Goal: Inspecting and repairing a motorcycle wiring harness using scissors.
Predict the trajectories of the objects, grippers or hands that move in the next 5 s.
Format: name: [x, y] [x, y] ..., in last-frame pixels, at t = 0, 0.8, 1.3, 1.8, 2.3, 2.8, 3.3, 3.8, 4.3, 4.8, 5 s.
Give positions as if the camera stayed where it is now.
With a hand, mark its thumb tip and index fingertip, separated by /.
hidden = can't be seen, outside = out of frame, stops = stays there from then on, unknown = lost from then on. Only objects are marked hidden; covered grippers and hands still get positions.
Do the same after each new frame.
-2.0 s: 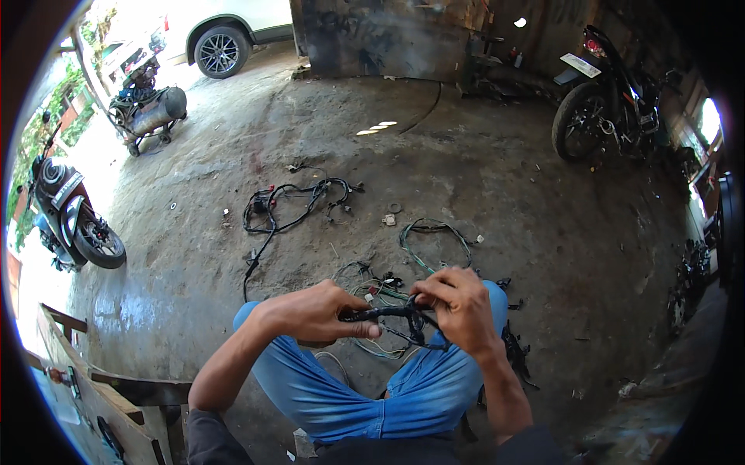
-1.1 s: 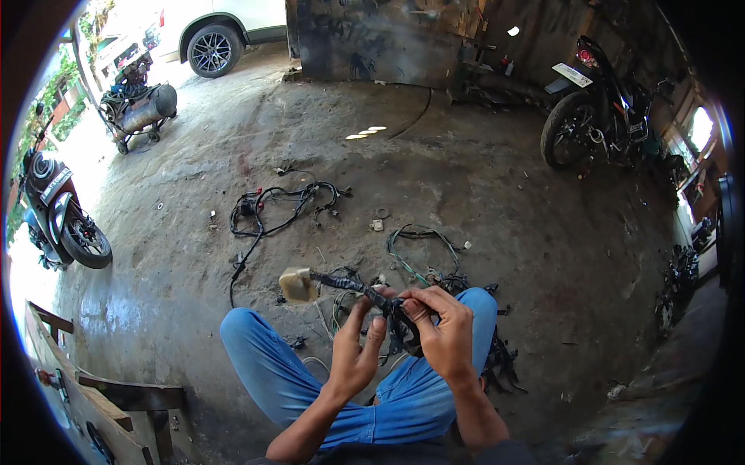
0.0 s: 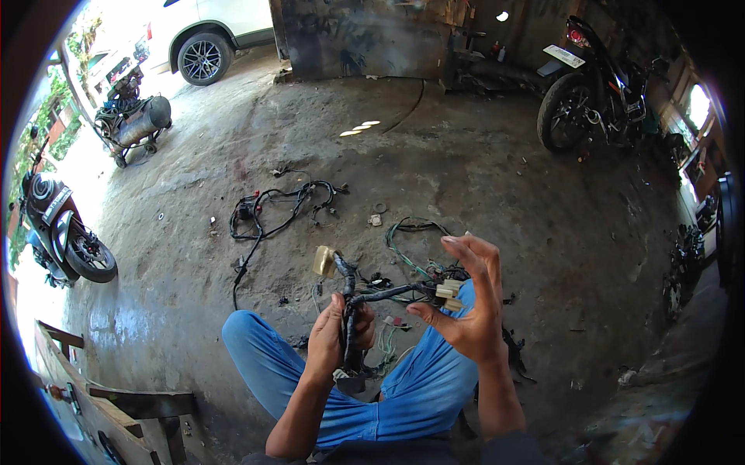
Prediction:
black taped wiring harness with translucent connector cover: [350, 302] [360, 298] [367, 307] [362, 317] [363, 317] [368, 320] [366, 320] [369, 320] [373, 315] [370, 314] [377, 310]
left hand: [329, 293]/[361, 312] [341, 302]/[363, 291] [357, 319]/[367, 302] [347, 329]/[364, 309] [345, 323]/[364, 314] [351, 329]/[367, 321] [350, 328]/[363, 321] [363, 334]/[369, 319] [373, 319]/[368, 317] [359, 315]/[365, 310] [365, 316]/[368, 312]
right hand: [411, 312]/[446, 243] [387, 343]/[399, 320] [419, 315]/[422, 300] [415, 332]/[408, 320] [418, 335]/[415, 328] [418, 339]/[401, 338] [413, 340]/[396, 340] [401, 332]/[400, 316] [391, 323]/[393, 313] [388, 334]/[385, 325] [396, 329]/[391, 322]

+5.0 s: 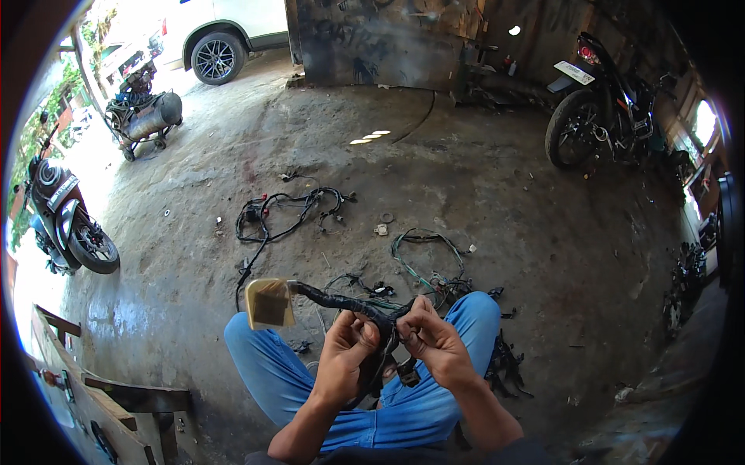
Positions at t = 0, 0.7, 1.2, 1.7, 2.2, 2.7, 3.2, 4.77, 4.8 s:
black taped wiring harness with translucent connector cover: [383, 320] [388, 315] [371, 309] [377, 306] [373, 314] [392, 314] [393, 302] [380, 304] [381, 305]
left hand: [371, 325]/[374, 321] [373, 327]/[384, 319] [373, 328]/[369, 302] [375, 324]/[369, 303] [372, 323]/[374, 323] [392, 335]/[383, 318] [389, 322]/[388, 306] [366, 319]/[363, 300] [371, 320]/[367, 302]
right hand: [401, 339]/[397, 331] [413, 322]/[401, 322] [402, 325]/[416, 309] [423, 317]/[420, 299] [439, 315]/[427, 301] [407, 332]/[416, 316] [410, 316]/[414, 304] [397, 341]/[409, 319] [398, 338]/[409, 318]

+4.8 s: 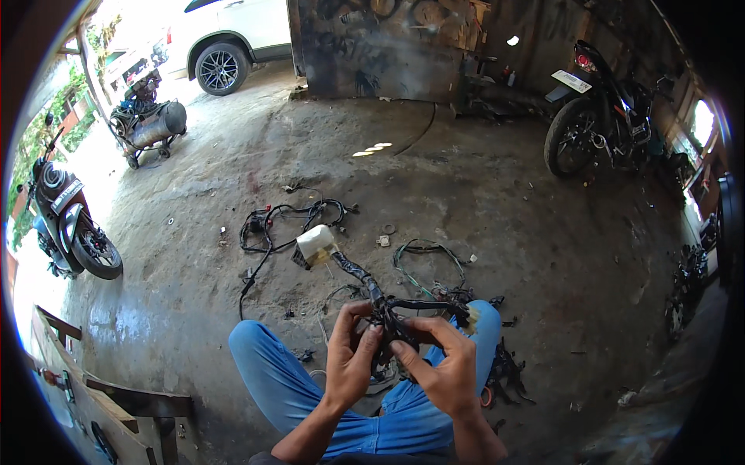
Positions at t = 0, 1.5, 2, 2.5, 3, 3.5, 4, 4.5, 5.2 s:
black taped wiring harness with translucent connector cover: [384, 312] [381, 320] [378, 318] [371, 310] [375, 304] [391, 316] [404, 333] [399, 332] [372, 324]
left hand: [374, 325]/[370, 309] [380, 338]/[375, 308] [384, 331]/[368, 305] [376, 323]/[359, 298] [373, 319]/[377, 303] [385, 335]/[395, 312] [405, 351]/[396, 362] [411, 334]/[391, 340] [360, 316]/[384, 337]
right hand: [400, 342]/[411, 323] [422, 338]/[418, 323] [446, 289]/[432, 301] [433, 295]/[428, 299] [428, 324]/[433, 312] [407, 321]/[410, 288] [396, 251]/[388, 239] [382, 255]/[392, 229] [486, 390]/[495, 387]

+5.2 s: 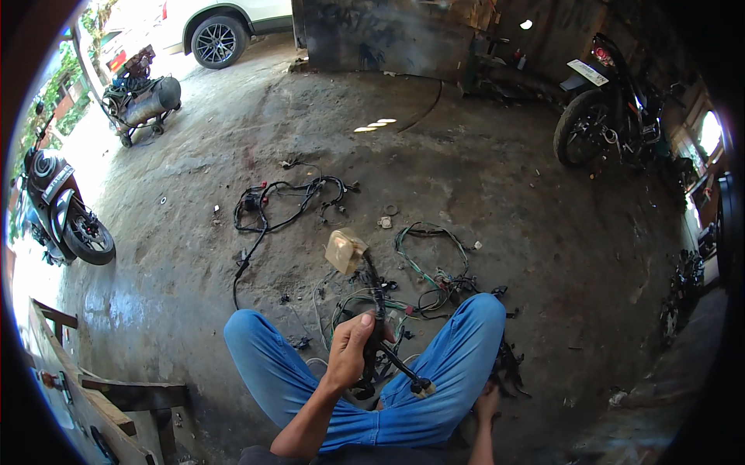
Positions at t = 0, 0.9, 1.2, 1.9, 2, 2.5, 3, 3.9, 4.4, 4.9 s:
black taped wiring harness with translucent connector cover: [377, 322] [388, 326] [382, 335] [389, 332] [381, 330] [376, 332] [384, 331] [390, 332] [388, 337] [346, 348]
left hand: [364, 315]/[389, 335] [356, 320]/[355, 312] [370, 324]/[364, 315] [365, 318]/[362, 314] [357, 324]/[358, 320] [360, 320]/[359, 318] [370, 311]/[372, 311] [365, 316]/[378, 311] [369, 319]/[380, 318] [374, 319]/[386, 311]
right hand: [485, 382]/[493, 379] [385, 326]/[388, 308] [380, 343]/[389, 323] [397, 336]/[397, 320] [387, 336]/[387, 318] [379, 338]/[384, 322] [392, 333]/[392, 321] [401, 329]/[395, 315] [399, 339]/[398, 331] [351, 360]/[354, 335]

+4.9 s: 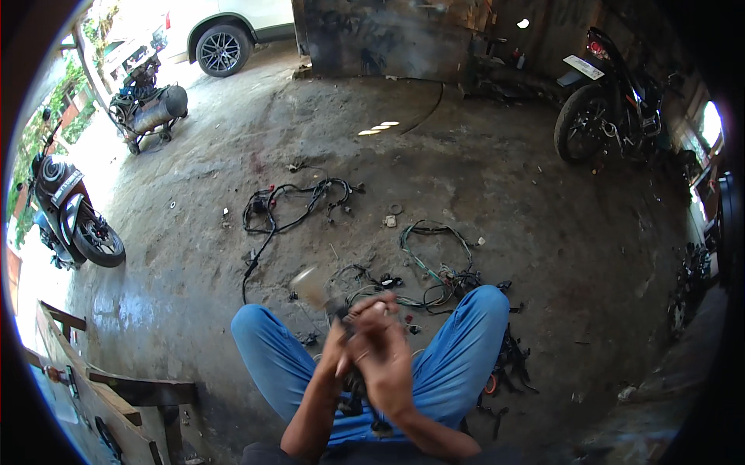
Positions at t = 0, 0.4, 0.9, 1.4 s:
black taped wiring harness with translucent connector cover: [352, 335] [388, 316] [389, 331] [392, 319]
left hand: [378, 309]/[390, 302] [381, 314]/[394, 310] [382, 319]/[380, 352] [399, 318]/[394, 328]
right hand: [356, 344]/[359, 321] [397, 301]/[402, 282] [404, 296]/[401, 300] [404, 301]/[410, 304]

